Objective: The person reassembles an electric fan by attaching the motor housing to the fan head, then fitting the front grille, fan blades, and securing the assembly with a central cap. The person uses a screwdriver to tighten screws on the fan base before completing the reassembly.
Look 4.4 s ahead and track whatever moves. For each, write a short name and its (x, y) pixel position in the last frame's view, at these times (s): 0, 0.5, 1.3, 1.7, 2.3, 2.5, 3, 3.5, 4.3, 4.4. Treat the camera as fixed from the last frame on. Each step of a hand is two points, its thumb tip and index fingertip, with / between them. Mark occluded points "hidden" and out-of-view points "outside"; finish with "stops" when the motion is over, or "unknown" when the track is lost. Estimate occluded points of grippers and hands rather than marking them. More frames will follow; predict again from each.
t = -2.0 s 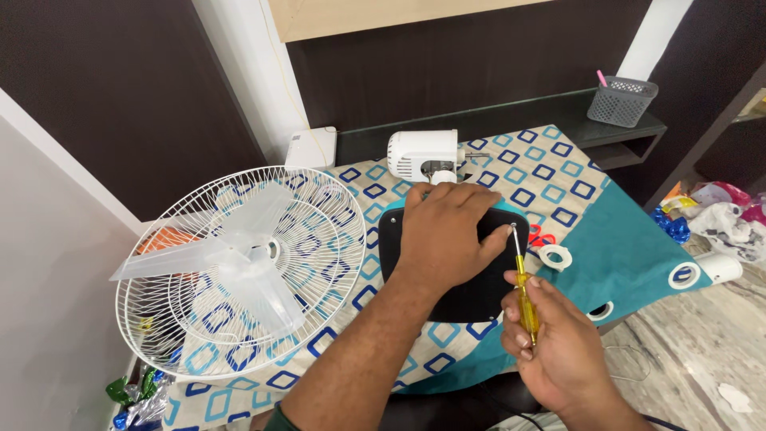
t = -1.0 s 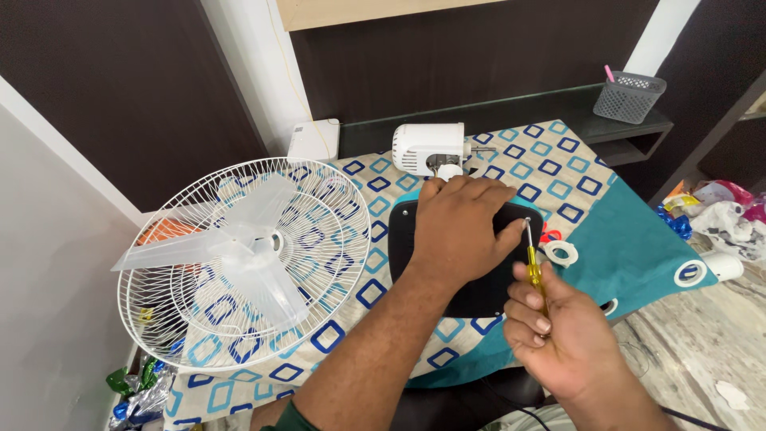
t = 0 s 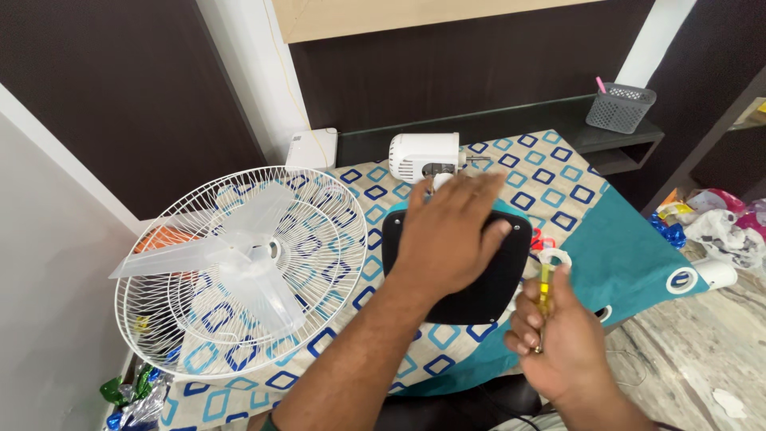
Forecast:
yellow-handled screwdriver: (545, 291) (555, 239) (474, 264) (422, 279) (419, 277) (417, 272) stops
left hand: (501, 223)/(497, 175) (384, 212)/(415, 220) (394, 219)/(410, 211) (400, 220)/(409, 210) stops
right hand: (565, 264)/(531, 291) (536, 228)/(535, 232) (473, 271)/(459, 274) (424, 261)/(400, 266) (425, 254)/(413, 271) (428, 254)/(405, 271) (419, 254)/(396, 270) (421, 253)/(400, 272) (422, 248)/(403, 264) (426, 246)/(405, 262)

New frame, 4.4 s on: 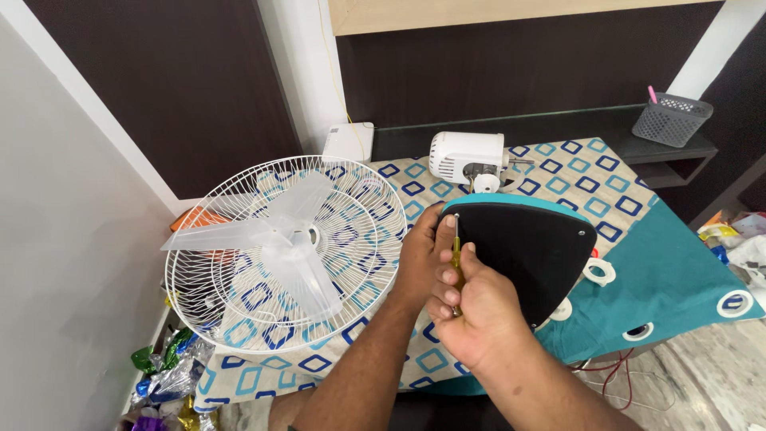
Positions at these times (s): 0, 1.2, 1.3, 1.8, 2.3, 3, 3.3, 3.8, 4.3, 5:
yellow-handled screwdriver: (457, 266) (457, 269) (458, 268) (458, 273) (455, 265) (469, 279) (601, 280) (645, 278) (621, 236) (621, 243)
left hand: (450, 216)/(456, 209) (452, 220)/(456, 216) (451, 221)/(456, 219) (451, 220)/(452, 221) (447, 220)/(447, 217) (447, 232)/(444, 214) (462, 265)/(445, 241) (462, 300)/(441, 269) (462, 303)/(444, 279) (464, 302)/(446, 275)
right hand: (471, 245)/(449, 260) (466, 249)/(450, 262) (469, 250)/(451, 261) (463, 243)/(450, 262) (461, 245)/(448, 258) (476, 260)/(456, 278) (613, 282)/(598, 270) (631, 295)/(650, 284) (612, 260)/(625, 246) (548, 310)/(548, 286)

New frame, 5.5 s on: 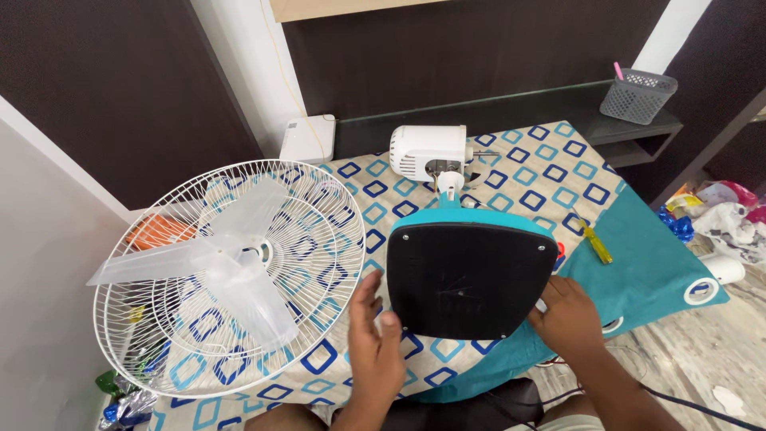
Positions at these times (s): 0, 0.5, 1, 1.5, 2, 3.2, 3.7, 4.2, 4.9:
teal fan body with white motor: (461, 227) (461, 227) (466, 238) (474, 238) (464, 265) (457, 257) (453, 264) (449, 261) (531, 230)
white plastic ring nut: hidden hidden hidden (574, 366) hidden (570, 341) (567, 330) (547, 338) hidden
left hand: (391, 308)/(375, 276) (371, 235)/(366, 228) (432, 186)/(437, 156) (449, 192)/(491, 141) (451, 179)/(475, 147) (406, 180)/(412, 122) (414, 146)/(395, 130) (417, 152)/(413, 134) (411, 149)/(390, 138)
right hand: (524, 305)/(529, 281) (524, 307)/(528, 288) (535, 319)/(539, 290) (562, 370)/(555, 328) (544, 378)/(541, 365) (536, 346)/(543, 320) (539, 337)/(544, 319) (511, 347)/(517, 323) (641, 263)/(630, 249)

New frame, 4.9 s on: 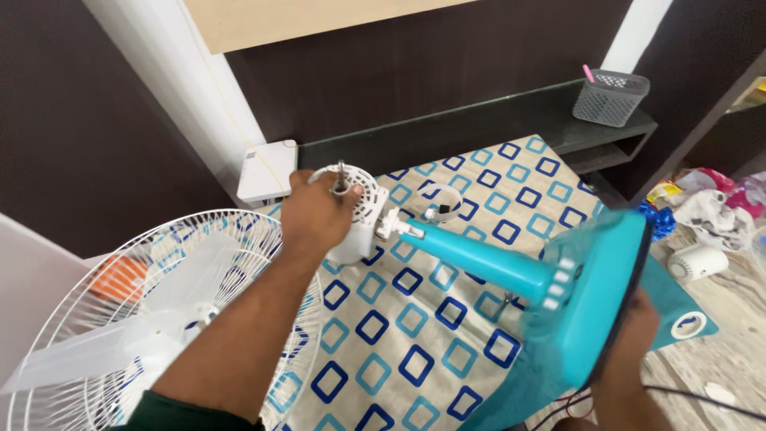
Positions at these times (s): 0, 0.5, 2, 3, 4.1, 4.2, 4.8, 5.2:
teal fan body with white motor: (497, 267) (497, 239) (503, 222) (495, 220) stops
translucent three-blade fan propeller: (153, 341) (153, 341) (153, 341) (161, 320) outside outside outside outside
white wire grille with perforated hub: (188, 332) (188, 332) (188, 332) (188, 332) (203, 313) (197, 316) (206, 315) (198, 322)
white plastic ring nut: hidden hidden (611, 304) (483, 326) (485, 340) stops
white plastic blade cap: hidden hidden (571, 308) (474, 322) (475, 331) stops
left hand: (357, 187)/(334, 173) (358, 207)/(326, 186) (373, 231)/(335, 208) (236, 378)/(162, 353) outside outside outside outside
right hand: (617, 289)/(605, 274) (616, 274)/(625, 255) (579, 274)/(601, 271) (457, 320)/(493, 279) (321, 330)/(335, 319) (314, 329)/(331, 315) (328, 327)/(340, 303) (333, 317)/(336, 305)

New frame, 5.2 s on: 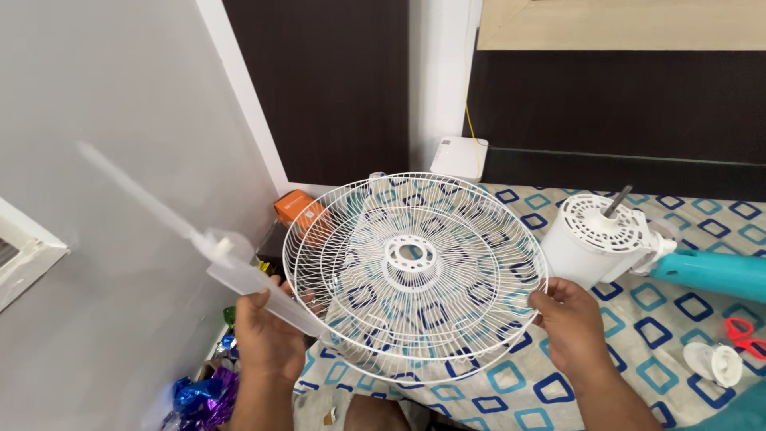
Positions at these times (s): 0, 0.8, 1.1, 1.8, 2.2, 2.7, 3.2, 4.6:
translucent three-blade fan propeller: (223, 251) (162, 252) (149, 222) (357, 210) (375, 243) (381, 249) stops
white wire grille with perforated hub: (409, 253) (392, 235) (414, 215) (582, 199) (637, 175) (600, 207) (603, 210) (588, 217)
left hand: (262, 294)/(279, 279) (225, 319)/(241, 292) (219, 306)/(239, 256) (389, 246)/(344, 242) (398, 295)/(354, 270) (499, 266)/(460, 233) (467, 243)/(452, 198) (450, 209)/(442, 186)
right hand: (530, 294)/(534, 285) (525, 307)/(529, 274) (567, 307)/(561, 264) (699, 342)/(732, 291) (695, 333)/(711, 300) (671, 327)/(662, 314) outside/(757, 279) outside/(750, 285)

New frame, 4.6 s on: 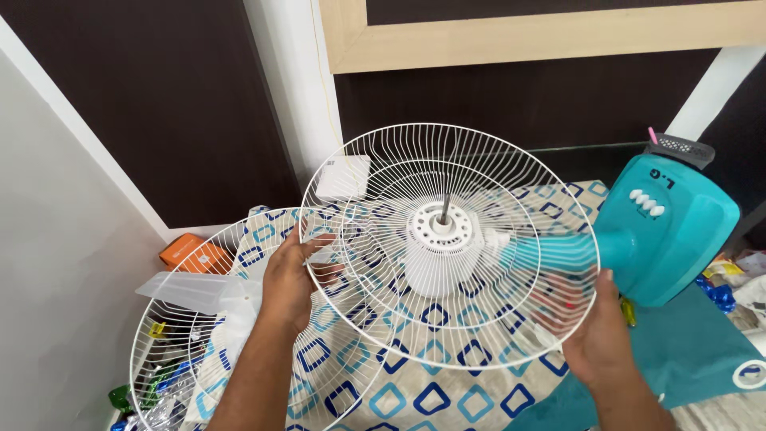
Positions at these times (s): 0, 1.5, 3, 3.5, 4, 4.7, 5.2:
translucent three-blade fan propeller: (243, 299) (243, 299) (243, 299) (243, 299) (243, 299) (239, 301) (208, 262)
left hand: (309, 244)/(305, 220) (319, 261)/(301, 223) (326, 263)/(307, 231) (322, 263)/(305, 238) (314, 245)/(311, 224) (287, 363)/(231, 313) (239, 336)/(202, 300)
right hand: (605, 272)/(572, 259) (574, 290)/(579, 258) (595, 276)/(581, 258) (593, 282)/(582, 259) (592, 289)/(568, 271) (438, 369)/(434, 356) outside/(419, 397)

